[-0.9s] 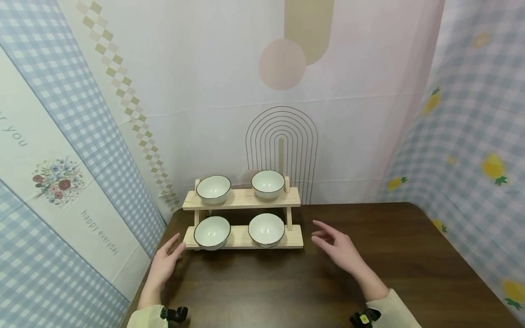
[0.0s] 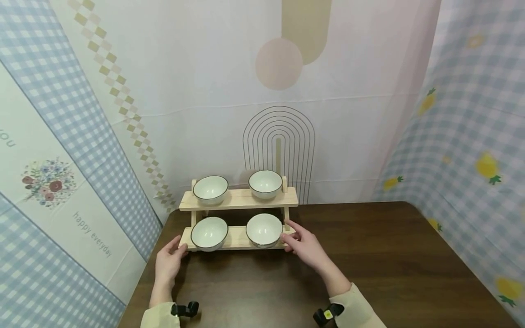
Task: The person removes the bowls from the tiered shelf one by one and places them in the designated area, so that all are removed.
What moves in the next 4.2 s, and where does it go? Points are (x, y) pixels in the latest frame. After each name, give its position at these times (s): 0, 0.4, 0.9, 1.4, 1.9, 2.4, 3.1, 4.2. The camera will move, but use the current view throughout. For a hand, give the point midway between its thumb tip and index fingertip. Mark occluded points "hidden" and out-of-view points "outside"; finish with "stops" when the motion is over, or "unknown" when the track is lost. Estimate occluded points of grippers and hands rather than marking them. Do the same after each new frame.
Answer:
white bowl with dark rim: (264, 231) (264, 231) (263, 235) (262, 234) (264, 235) (276, 241) (315, 245) (324, 247)
right hand: (285, 227) (280, 231) (277, 233) (278, 234) (281, 235) (293, 240) (331, 243) (340, 246)

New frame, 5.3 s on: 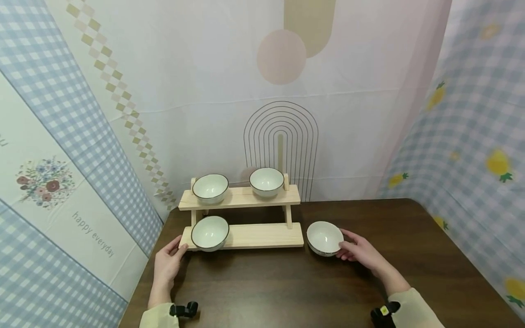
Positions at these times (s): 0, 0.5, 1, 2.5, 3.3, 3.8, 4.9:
right hand: (341, 237) (341, 237) (341, 236) (328, 220) (282, 223) (259, 225) (227, 226)

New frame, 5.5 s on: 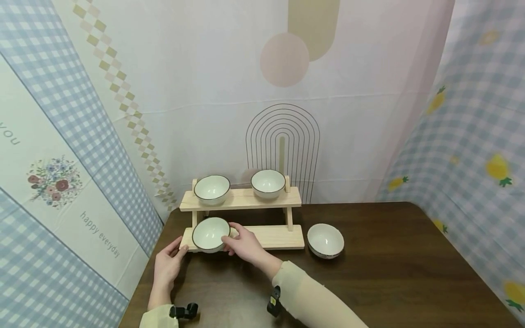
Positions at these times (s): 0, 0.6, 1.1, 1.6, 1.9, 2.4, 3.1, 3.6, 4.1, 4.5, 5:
white bowl with dark rim: (211, 235) (211, 235) (213, 235) (220, 233) (227, 230) (245, 232) (273, 236) (289, 232) (306, 231) (320, 230) (337, 229)
right hand: (226, 230) (227, 230) (230, 232) (237, 232) (243, 231) (262, 233) (289, 236) (305, 233) (322, 231) (336, 231) (354, 229)

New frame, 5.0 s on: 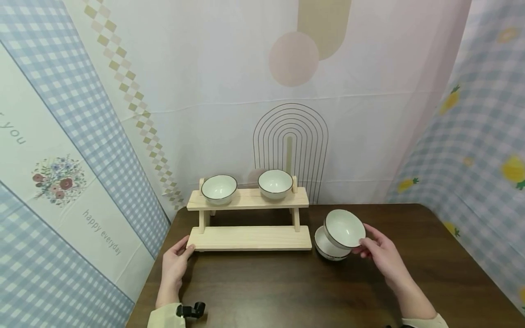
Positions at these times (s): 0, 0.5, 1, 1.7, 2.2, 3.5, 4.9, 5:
white bowl with dark rim: (345, 230) (355, 234) (363, 239) (370, 242) stops
right hand: (362, 230) (374, 236) (383, 240) (391, 243) stops

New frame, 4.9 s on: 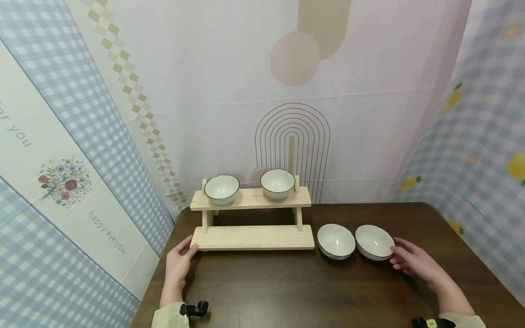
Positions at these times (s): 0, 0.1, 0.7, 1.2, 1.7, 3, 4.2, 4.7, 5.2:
left hand: (197, 239) (197, 239) (193, 235) (190, 216) (196, 201) stops
right hand: (395, 241) (395, 241) (400, 230) (366, 214) (329, 204) (294, 176) (294, 179) (297, 184) (299, 187)

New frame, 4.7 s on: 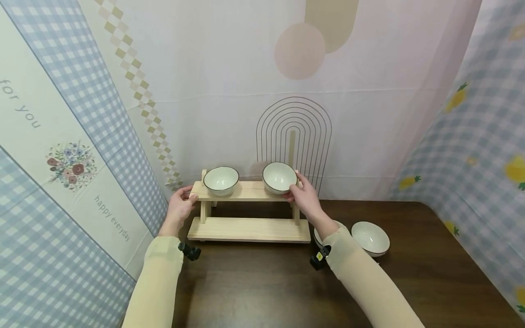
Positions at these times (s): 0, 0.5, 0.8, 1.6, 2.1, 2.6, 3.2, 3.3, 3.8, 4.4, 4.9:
white bowl with dark rim: (280, 179) (282, 179) (286, 177) (314, 200) (335, 208) (356, 217) (378, 222) (381, 223) (395, 229) (410, 235) (411, 243)
right hand: (296, 178) (297, 181) (302, 180) (331, 201) (353, 210) (374, 219) (398, 226) (401, 226) (415, 230) (432, 236) (433, 243)

